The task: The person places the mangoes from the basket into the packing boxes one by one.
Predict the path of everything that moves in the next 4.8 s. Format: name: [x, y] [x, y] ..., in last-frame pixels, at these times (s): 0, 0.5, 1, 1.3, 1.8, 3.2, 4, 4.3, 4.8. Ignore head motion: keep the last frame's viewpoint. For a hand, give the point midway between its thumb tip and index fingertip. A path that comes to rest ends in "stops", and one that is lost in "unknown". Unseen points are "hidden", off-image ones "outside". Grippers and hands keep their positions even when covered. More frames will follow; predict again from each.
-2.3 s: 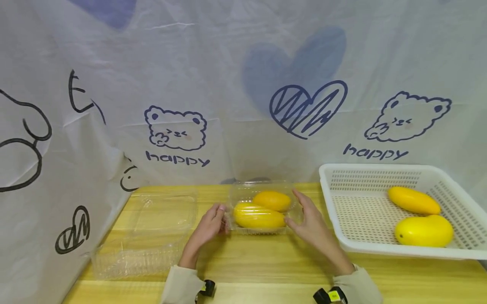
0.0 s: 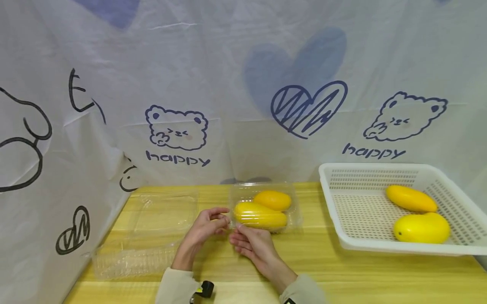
right hand: [234, 223] [234, 221] [232, 220] [231, 219] [229, 218] [265, 206] [295, 195] [295, 197] [292, 202]

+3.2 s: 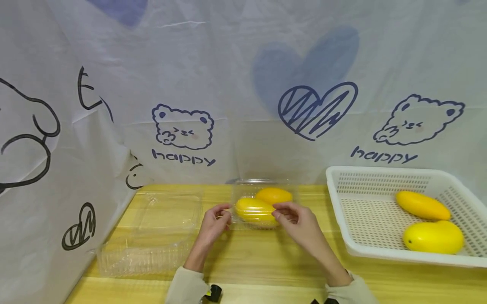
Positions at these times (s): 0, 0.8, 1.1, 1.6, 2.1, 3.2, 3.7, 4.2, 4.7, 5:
left hand: [230, 207] [230, 207] [230, 207] [229, 206] [243, 205] [281, 220] [287, 217] stops
right hand: [270, 208] [300, 198] [301, 200] [297, 204] [296, 205] [295, 206] stops

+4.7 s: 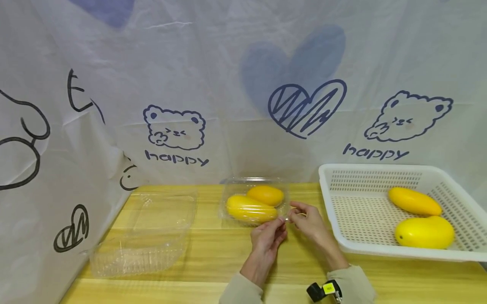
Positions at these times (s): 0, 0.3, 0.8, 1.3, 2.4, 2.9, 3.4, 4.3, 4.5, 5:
empty clear plastic clamshell box: [148, 236] [148, 236] [148, 236] [148, 236] [148, 236] [148, 236] [148, 236] [148, 244] [148, 246] [145, 249]
left hand: [280, 216] [279, 217] [279, 216] [277, 216] [223, 200] [181, 201] [130, 204] unknown
right hand: [286, 206] [286, 206] [285, 206] [285, 205] [285, 202] [283, 199] [283, 201] [280, 191] [277, 191] [272, 192]

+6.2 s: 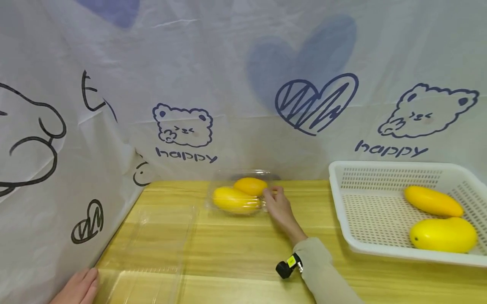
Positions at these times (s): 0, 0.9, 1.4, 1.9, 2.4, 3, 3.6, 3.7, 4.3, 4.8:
clear plastic box containing two mangoes: [240, 193] [206, 194] [189, 193] [176, 194] stops
empty clear plastic clamshell box: [148, 261] [155, 267] [156, 267] [166, 269] [175, 271] [206, 269] [229, 260] [234, 257] [248, 240] [259, 227]
left hand: [105, 275] [102, 283] [101, 284] unknown
right hand: [265, 186] [231, 186] [215, 184] [204, 189] [217, 185] [238, 190] [255, 192] [259, 192] [286, 191] [308, 193]

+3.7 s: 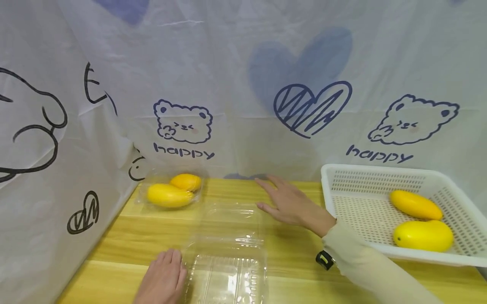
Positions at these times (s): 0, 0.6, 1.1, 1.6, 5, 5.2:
empty clear plastic clamshell box: [228, 252] [242, 236] [253, 224] [259, 222] [270, 221] [270, 221]
large yellow mango: [423, 236] [423, 236] [423, 236] [423, 236] [405, 207] [406, 206]
left hand: [183, 262] [202, 242] [214, 228] [221, 224] [231, 223] [230, 224]
right hand: [255, 190] [281, 189] [301, 192] [333, 199] [395, 202] [394, 200]

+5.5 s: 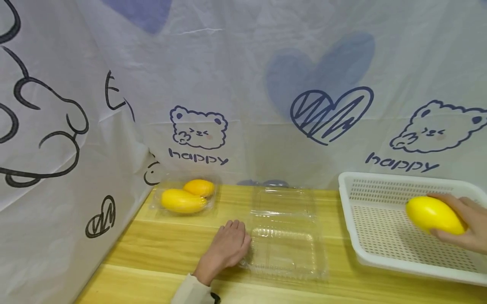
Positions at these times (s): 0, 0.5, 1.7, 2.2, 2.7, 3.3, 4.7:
large yellow mango: [436, 216] [445, 209] hidden hidden hidden [437, 206] [383, 213]
right hand: [419, 207] [427, 198] unknown

